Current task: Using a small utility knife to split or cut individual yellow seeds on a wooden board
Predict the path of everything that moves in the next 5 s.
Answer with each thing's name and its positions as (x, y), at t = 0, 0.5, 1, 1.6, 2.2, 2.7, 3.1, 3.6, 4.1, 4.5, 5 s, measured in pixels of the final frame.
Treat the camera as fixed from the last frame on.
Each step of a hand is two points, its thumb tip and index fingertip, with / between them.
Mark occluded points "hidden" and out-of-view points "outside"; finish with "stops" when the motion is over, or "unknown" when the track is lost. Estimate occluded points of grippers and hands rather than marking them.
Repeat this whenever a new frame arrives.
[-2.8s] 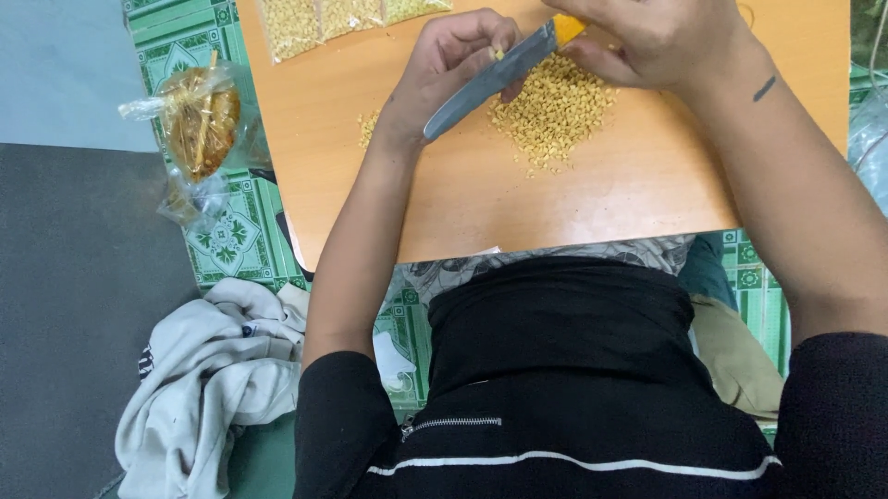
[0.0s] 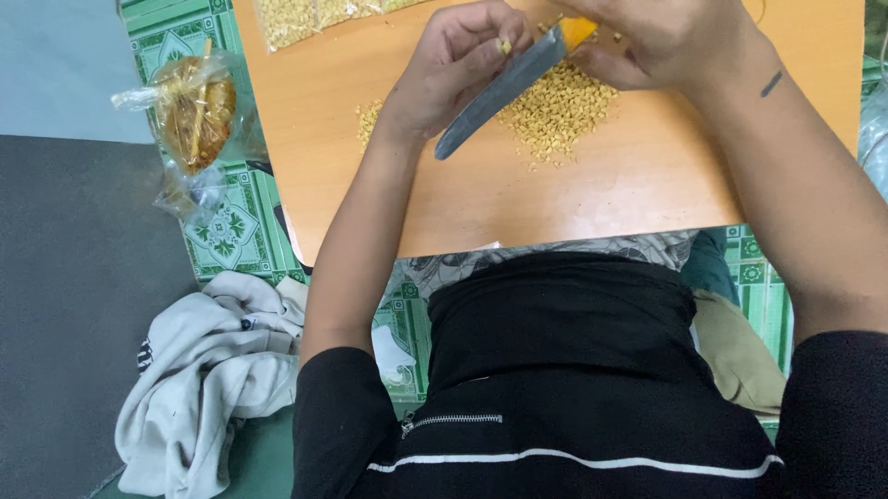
yellow-handled knife: (536, 62) (521, 74) (522, 75) (523, 84) (529, 78) (530, 75) (531, 74) (529, 83) stops
single yellow seed: (505, 46) (515, 50) (513, 54) (517, 63) (520, 63) stops
left hand: (509, 55)/(512, 52) (520, 56)/(522, 54) (517, 61)/(527, 56) (519, 72)/(528, 65) (523, 71)/(534, 64) (524, 70)/(536, 62) (524, 69)/(538, 60) (524, 74)/(535, 68) stops
right hand: (568, 55)/(553, 4) (547, 62)/(534, 12) (554, 60)/(539, 15) (551, 66)/(534, 23) (572, 70)/(540, 21) (570, 68)/(542, 21) (574, 54)/(546, 12) (553, 66)/(536, 22) (557, 63)/(539, 27) (560, 68)/(536, 29) (553, 66)/(537, 22)

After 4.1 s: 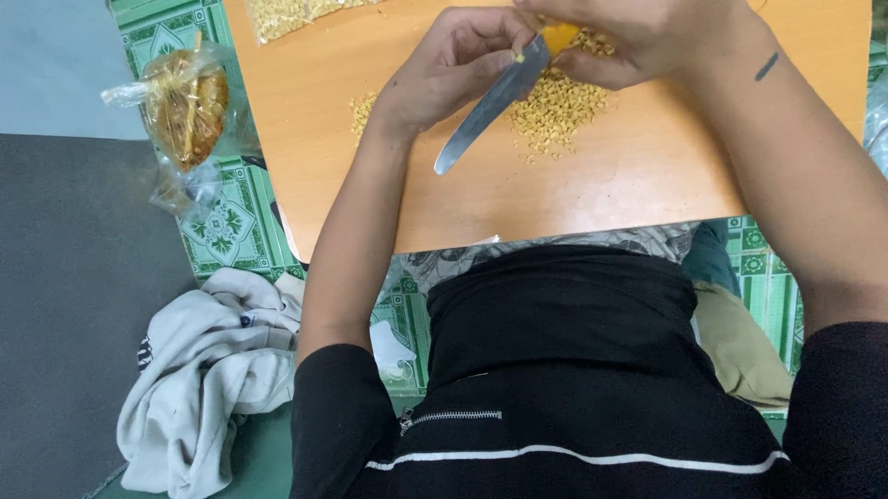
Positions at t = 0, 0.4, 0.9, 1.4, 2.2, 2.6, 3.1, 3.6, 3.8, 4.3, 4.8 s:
yellow-handled knife: (527, 71) (529, 76) (529, 76) (601, 26) (418, 83) (364, 124) (383, 170) (373, 193) (392, 185) (403, 198) (382, 204)
single yellow seed: (519, 57) (522, 60) (521, 55) (512, 53) (188, 55) (312, 187) (340, 182) (371, 176) hidden hidden hidden
left hand: (520, 69)/(530, 60) (524, 69)/(537, 64) (523, 69)/(533, 64) (510, 60)/(523, 57) (203, 67)/(204, 57) (317, 194)/(315, 182) (370, 187)/(372, 180) (375, 189)/(376, 179) (387, 189)/(388, 178) (395, 184)/(402, 173) (385, 187)/(390, 179)
right hand: (553, 53)/(534, 15) (557, 58)/(531, 17) (549, 56)/(532, 9) (546, 67)/(538, 10) (416, 90)/(407, 76) (392, 118)/(370, 105) (428, 179)/(414, 156) (409, 191)/(397, 171) (399, 191)/(392, 165) (414, 196)/(391, 176) (405, 182)/(375, 180)

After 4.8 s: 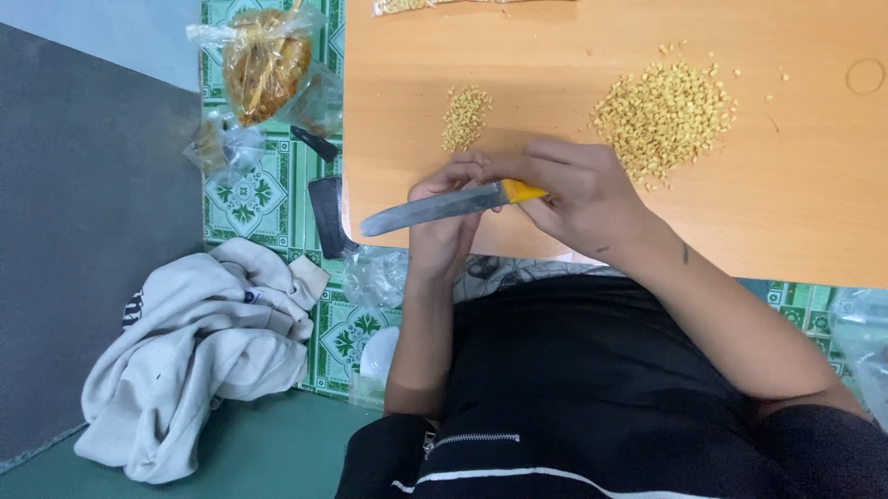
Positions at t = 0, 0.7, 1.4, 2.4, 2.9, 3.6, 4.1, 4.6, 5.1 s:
yellow-handled knife: (481, 198) (468, 191) (506, 207) (494, 194) (502, 202) (506, 172) (481, 198) stops
single yellow seed: hidden (457, 171) hidden hidden hidden hidden (480, 177) (479, 182) (478, 187)
left hand: (478, 183)/(483, 177) (458, 165)/(464, 172) (492, 182)/(490, 175) (479, 178)/(482, 175) (490, 181)/(488, 177) (477, 183)/(478, 177) (474, 181)/(477, 181) (478, 187)/(479, 187) (478, 190)/(478, 189)
right hand: (509, 182)/(484, 173) (495, 196)/(489, 165) (521, 179)/(495, 175) (511, 189)/(499, 166) (522, 185)/(491, 175) (515, 184)/(510, 159) (496, 199)/(489, 159) stops

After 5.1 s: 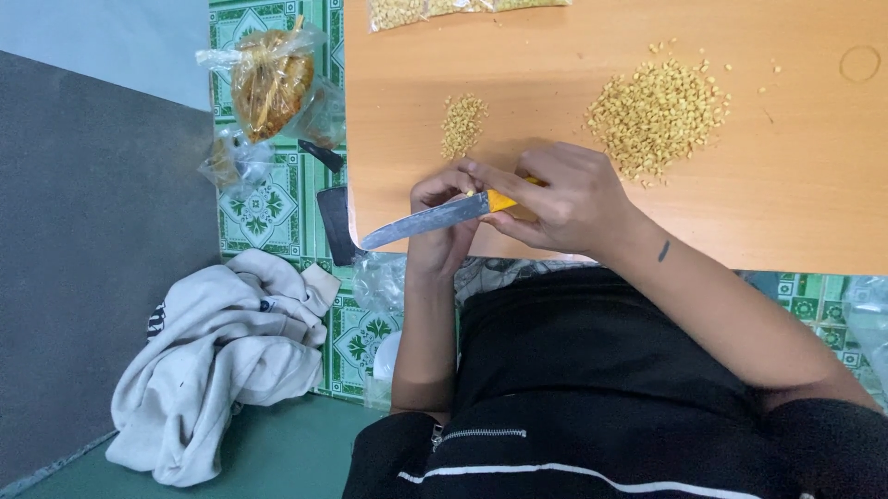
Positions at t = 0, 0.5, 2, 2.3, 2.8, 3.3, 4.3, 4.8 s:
yellow-handled knife: (468, 208) (477, 203) (478, 212) (481, 208) (486, 201) (485, 206) (493, 204) (485, 177)
single yellow seed: (470, 193) hidden (474, 199) (465, 201) (455, 200) (452, 188) (444, 159) (445, 166)
left hand: (470, 196)/(470, 195) (454, 206)/(461, 202) (473, 204)/(474, 201) (466, 205)/(469, 204) (446, 210)/(460, 203) (470, 212)/(477, 202) (449, 163)/(455, 161) (450, 166)/(460, 162)
right hand: (486, 208)/(477, 170) (492, 204)/(483, 163) (495, 210)/(483, 173) (497, 207)/(486, 170) (500, 202)/(493, 159) (499, 203)/(487, 161) (502, 193)/(486, 168) (499, 181)/(492, 172)

